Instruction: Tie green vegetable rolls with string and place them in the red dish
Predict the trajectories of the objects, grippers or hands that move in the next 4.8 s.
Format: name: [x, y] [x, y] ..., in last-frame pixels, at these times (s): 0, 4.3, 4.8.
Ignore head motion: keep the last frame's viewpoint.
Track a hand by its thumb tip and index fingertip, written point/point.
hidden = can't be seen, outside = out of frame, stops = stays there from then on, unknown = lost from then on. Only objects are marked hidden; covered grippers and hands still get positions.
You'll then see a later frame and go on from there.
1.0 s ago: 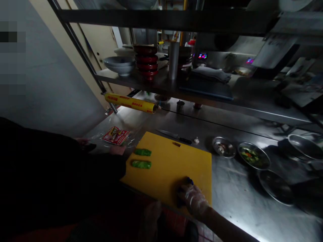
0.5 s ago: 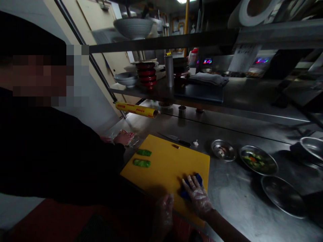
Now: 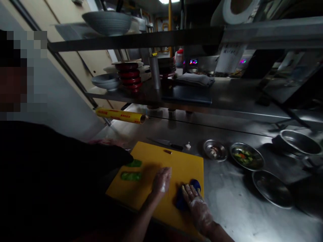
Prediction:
white string with small ball: [188, 146] [189, 152] [192, 165]
right hand: [195, 206]/[181, 189] [186, 169]/[188, 174] unknown

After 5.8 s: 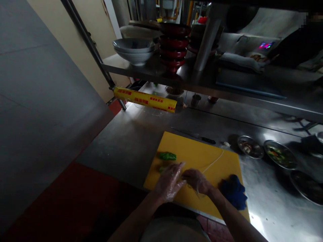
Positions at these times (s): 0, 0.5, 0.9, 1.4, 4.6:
left hand: [181, 178]/[182, 163] [162, 170]/[161, 173] [151, 162]/[152, 163] [170, 171]/[176, 164] unknown
right hand: [183, 178]/[185, 183] [181, 173]/[184, 178] [181, 172]/[184, 177] [181, 172]/[182, 176] [175, 171]/[184, 160]

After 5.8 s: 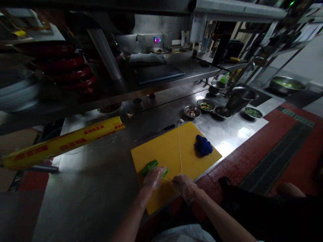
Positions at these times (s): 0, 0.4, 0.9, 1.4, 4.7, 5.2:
white string with small ball: [180, 156] [181, 155] [181, 154] [181, 153] [180, 149] [189, 131]
green vegetable roll: [158, 175] [159, 173] [160, 172] [159, 172] [167, 174] [189, 149]
left hand: [162, 172]/[165, 174] [161, 169]/[163, 169] [164, 169]/[166, 166] [160, 172]/[163, 171] [169, 170]/[173, 169] [194, 145]/[191, 147]
right hand: [173, 186]/[174, 190] [174, 184]/[174, 189] [172, 181]/[175, 186] [171, 176]/[173, 181] [181, 174]/[180, 178] [200, 150]/[199, 154]

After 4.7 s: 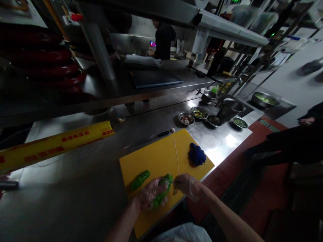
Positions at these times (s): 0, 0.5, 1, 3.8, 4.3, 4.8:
white string with small ball: [177, 160] [187, 141] [186, 141] [189, 139] [191, 141] [193, 149]
green vegetable roll: [163, 190] [187, 161] [191, 162] [184, 150] [180, 148] [196, 164]
left hand: [166, 186]/[169, 183] [193, 157]/[189, 158] [189, 166]/[192, 162] [178, 156]/[182, 152] [183, 154]/[180, 150] [199, 175]/[193, 174]
right hand: [177, 188]/[175, 193] [198, 162]/[197, 166] [190, 149]/[191, 151] unknown

